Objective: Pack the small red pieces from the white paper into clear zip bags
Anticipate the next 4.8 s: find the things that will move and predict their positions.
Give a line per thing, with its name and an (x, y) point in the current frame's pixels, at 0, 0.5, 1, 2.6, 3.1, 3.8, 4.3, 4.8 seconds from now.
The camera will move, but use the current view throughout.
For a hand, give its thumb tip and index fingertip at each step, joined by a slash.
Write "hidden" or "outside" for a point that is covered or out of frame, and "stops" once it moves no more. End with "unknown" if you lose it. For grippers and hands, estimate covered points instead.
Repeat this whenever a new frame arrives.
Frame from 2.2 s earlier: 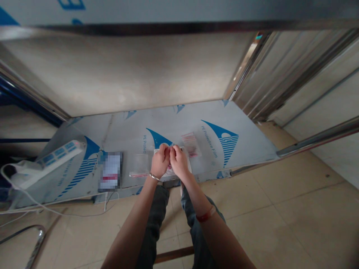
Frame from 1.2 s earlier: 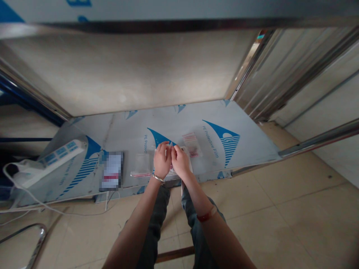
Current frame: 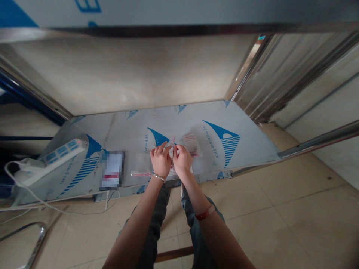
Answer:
small clear zip bag: (173, 145) (171, 144) (170, 145) hidden (172, 146) (185, 144) (186, 147) (189, 149)
bunch of small red pieces: hidden hidden hidden hidden (169, 152) (163, 153) (158, 153) (170, 149)

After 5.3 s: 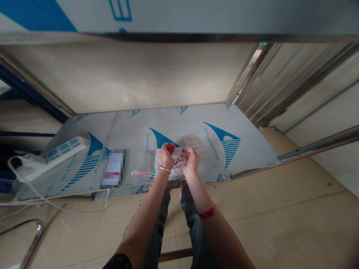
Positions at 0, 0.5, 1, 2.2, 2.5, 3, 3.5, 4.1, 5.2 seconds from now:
small clear zip bag: (189, 152) (188, 152) (189, 145) (173, 148) (173, 143) (174, 143) (173, 143) (174, 143) (168, 138)
bunch of small red pieces: (171, 149) (170, 148) (171, 149) (173, 160) stops
left hand: (165, 144)/(172, 145) (164, 142)/(172, 145) (169, 141)/(173, 144) (172, 148)/(171, 151) (168, 146)/(167, 147) (168, 146)/(168, 148) (170, 146)/(169, 148) (172, 148)/(172, 150) (163, 147)/(165, 147)
right hand: (189, 147)/(193, 151) (189, 147)/(191, 150) (184, 148)/(184, 147) (175, 148)/(176, 151) (178, 147)/(179, 149) (179, 147)/(179, 148) (178, 147)/(177, 148) (175, 148)/(175, 150) (170, 146)/(164, 150)

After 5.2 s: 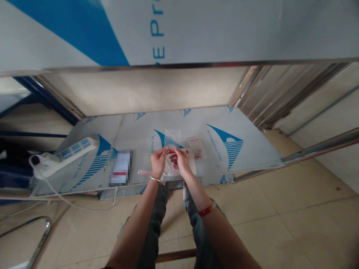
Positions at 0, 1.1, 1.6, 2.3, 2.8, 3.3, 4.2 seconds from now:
small clear zip bag: (173, 140) (198, 152) (204, 156) (185, 233) outside hidden hidden
left hand: (169, 148)/(170, 148) (139, 170)/(136, 165) (145, 177)/(143, 170) (180, 238)/(181, 221) outside/(186, 263) unknown
right hand: (175, 147)/(169, 151) (196, 155)/(202, 151) (207, 157)/(207, 160) (195, 232)/(188, 236) (190, 267)/outside unknown

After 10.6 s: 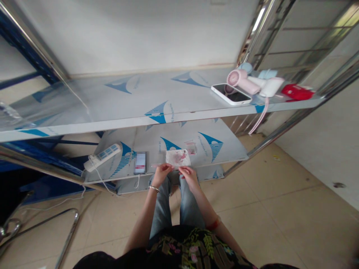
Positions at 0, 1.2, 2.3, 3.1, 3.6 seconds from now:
small clear zip bag: (176, 168) (174, 170) (168, 167) (156, 163) (158, 163)
left hand: (174, 167)/(173, 169) (175, 170)/(174, 172) (169, 167)/(168, 170) (153, 164)/(152, 167) (155, 166)/(153, 166)
right hand: (180, 168)/(178, 168) (175, 170)/(175, 172) (169, 168)/(169, 170) (186, 150)/(187, 149) (193, 149)/(195, 152)

